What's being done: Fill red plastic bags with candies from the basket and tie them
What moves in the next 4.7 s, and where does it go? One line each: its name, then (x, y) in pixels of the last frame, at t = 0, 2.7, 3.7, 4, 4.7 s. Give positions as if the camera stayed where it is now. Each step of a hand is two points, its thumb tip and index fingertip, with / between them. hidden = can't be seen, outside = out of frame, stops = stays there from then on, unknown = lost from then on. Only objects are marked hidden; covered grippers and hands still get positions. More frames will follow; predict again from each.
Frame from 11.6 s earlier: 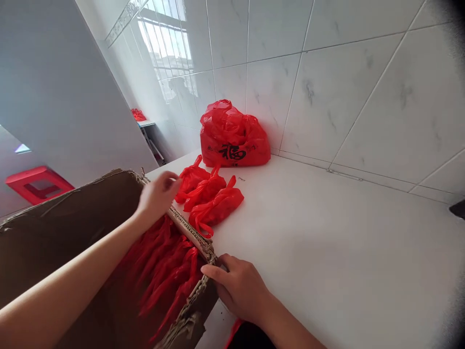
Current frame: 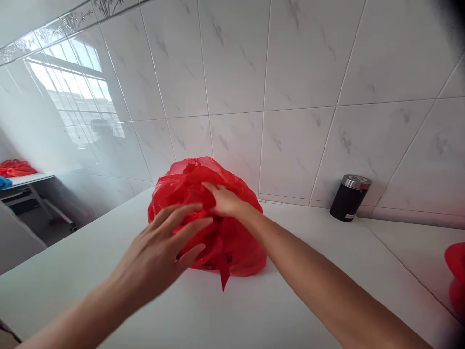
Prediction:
large printed red bag of bags: (209, 218) (230, 209) (198, 178) (215, 192) (215, 192)
crumpled red plastic bag: hidden (229, 149) (291, 209) (308, 216) (357, 236)
small crumpled red plastic bag: hidden hidden hidden (272, 207) (284, 218)
left hand: (196, 244)/(209, 223) (227, 258)/(241, 223) (234, 203)/(229, 182) (275, 238)/(266, 209) (236, 258)/(235, 246)
right hand: (208, 213)/(203, 185) (232, 157)/(229, 154) (284, 182)/(282, 187) unknown

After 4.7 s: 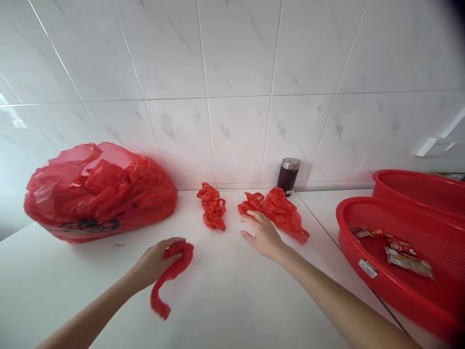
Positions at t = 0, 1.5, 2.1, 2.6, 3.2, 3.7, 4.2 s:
thin empty red plastic bag: (173, 269) (294, 295) (291, 273) (279, 241) (263, 243) (262, 293) (263, 284)
left hand: (182, 253)/(185, 241) (234, 259)/(246, 261) (252, 265)/(249, 258) unknown
right hand: (242, 233)/(240, 221) (343, 294)/(383, 326) (383, 297)/(347, 237) (395, 285)/(348, 233) (355, 258)/(334, 226) (323, 253)/(337, 273) (323, 249)/(328, 265)

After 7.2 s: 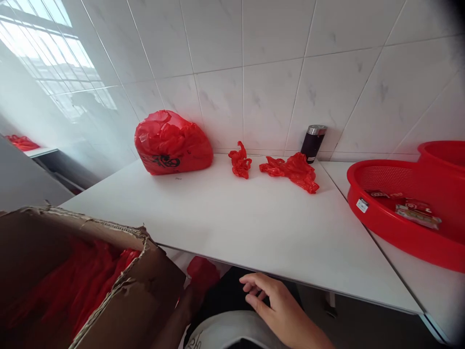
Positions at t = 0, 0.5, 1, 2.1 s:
crumpled red plastic bag: (292, 170) (292, 170) (289, 169) (262, 193)
right hand: (250, 299)/(239, 286) (267, 307)/(254, 293) (308, 179)/(305, 175) (317, 213)/(306, 205)

